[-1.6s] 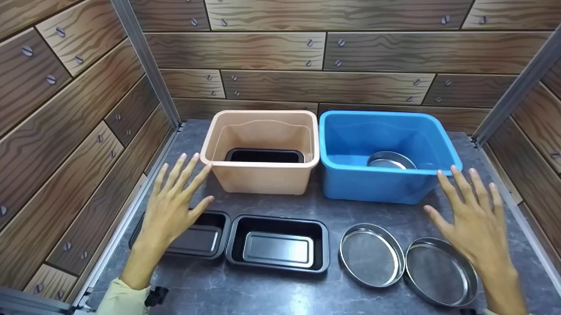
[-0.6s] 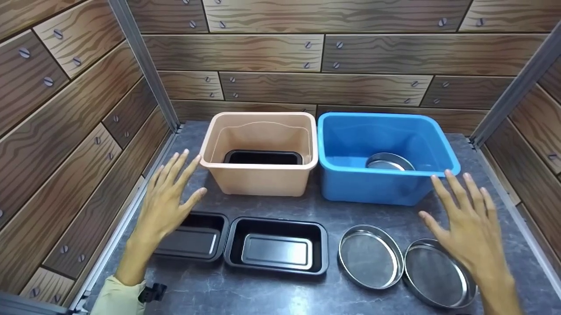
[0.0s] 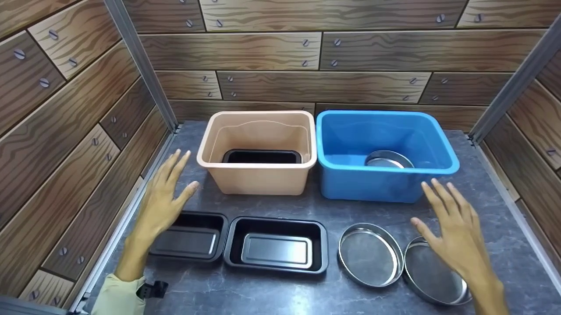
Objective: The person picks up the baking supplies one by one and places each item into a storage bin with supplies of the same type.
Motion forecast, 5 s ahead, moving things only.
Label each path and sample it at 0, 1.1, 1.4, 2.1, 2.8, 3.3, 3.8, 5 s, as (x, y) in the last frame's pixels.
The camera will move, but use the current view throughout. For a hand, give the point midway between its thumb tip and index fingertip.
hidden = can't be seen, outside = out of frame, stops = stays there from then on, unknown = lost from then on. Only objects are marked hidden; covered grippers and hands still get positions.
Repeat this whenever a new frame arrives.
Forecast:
left hand: (205, 172) (205, 168) (205, 168) (206, 166) (206, 164) (204, 162) (209, 160) (216, 157)
right hand: (422, 205) (395, 219) (393, 221) (382, 230) (374, 237) (361, 243) (353, 247) (339, 250)

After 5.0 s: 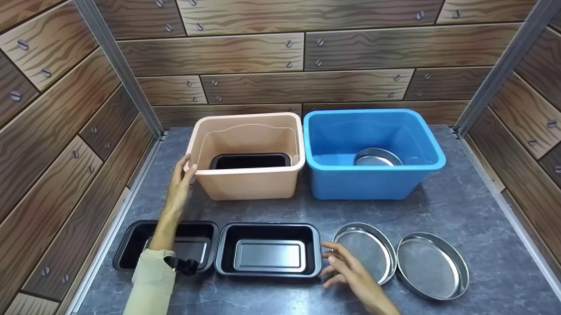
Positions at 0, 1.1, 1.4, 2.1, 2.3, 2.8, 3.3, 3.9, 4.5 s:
black rectangular loaf pan: (269, 251) (268, 250) (269, 252) (276, 250) (279, 248) (279, 236) (282, 210) (285, 171) (287, 152)
right hand: (332, 251) (319, 251) (317, 251) (323, 243) (326, 242) (335, 230) (344, 210) (344, 177) (339, 159)

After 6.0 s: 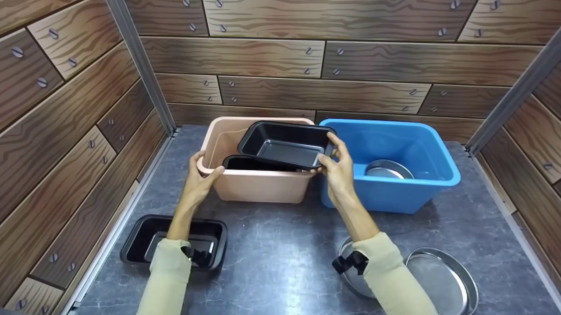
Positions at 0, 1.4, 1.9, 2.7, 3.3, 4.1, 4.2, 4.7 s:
black rectangular loaf pan: (288, 146) (270, 154) (274, 156) (260, 162) stops
right hand: (330, 149) (308, 152) (307, 152) (302, 162) (287, 181) (273, 201) (269, 207) (264, 214)

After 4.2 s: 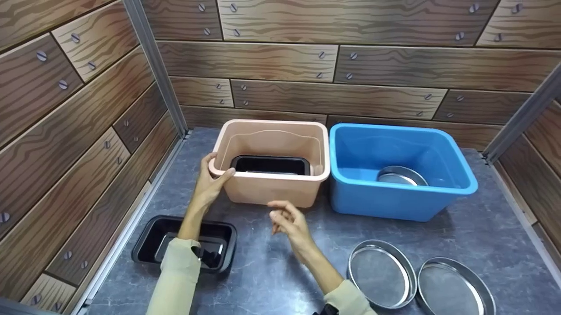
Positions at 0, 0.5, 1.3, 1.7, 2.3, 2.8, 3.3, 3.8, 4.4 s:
black rectangular loaf pan: (185, 243) (185, 243) (185, 243) (185, 243) (185, 243) (185, 243) (186, 243) (190, 243) (197, 246)
right hand: (279, 211) (274, 218) (264, 234) (260, 238) (246, 248) (239, 251) (236, 251) (240, 246) (244, 244)

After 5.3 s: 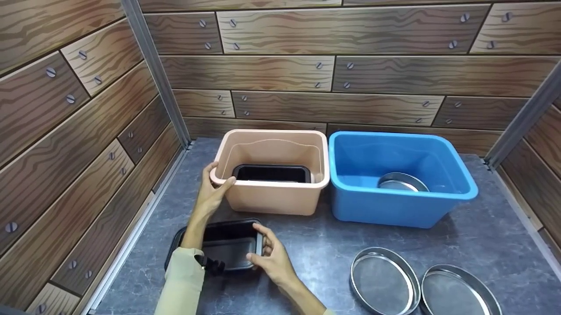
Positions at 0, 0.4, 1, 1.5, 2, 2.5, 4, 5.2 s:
black rectangular loaf pan: (216, 248) (223, 245) (233, 243) (243, 234) (255, 226) (265, 218) (287, 175) (287, 154)
right hand: (260, 242) (268, 238) (275, 234) (287, 227) (302, 221) (316, 215) (342, 182) (336, 165)

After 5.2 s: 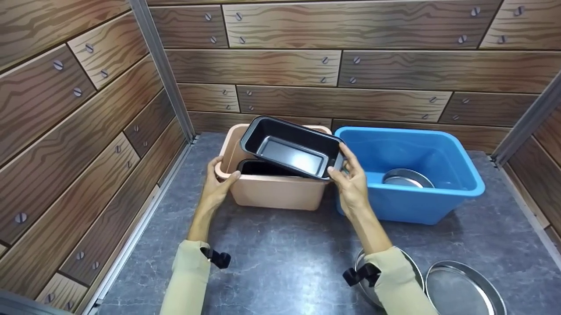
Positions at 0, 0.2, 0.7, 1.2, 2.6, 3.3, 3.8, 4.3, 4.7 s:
black rectangular loaf pan: (293, 149) (293, 148) (290, 149) (290, 154) (292, 162) (292, 163) (282, 166) (276, 168) (276, 168)
right hand: (341, 161) (339, 160) (334, 161) (329, 159) (326, 159) (326, 159) (326, 160) (325, 160) (335, 163)

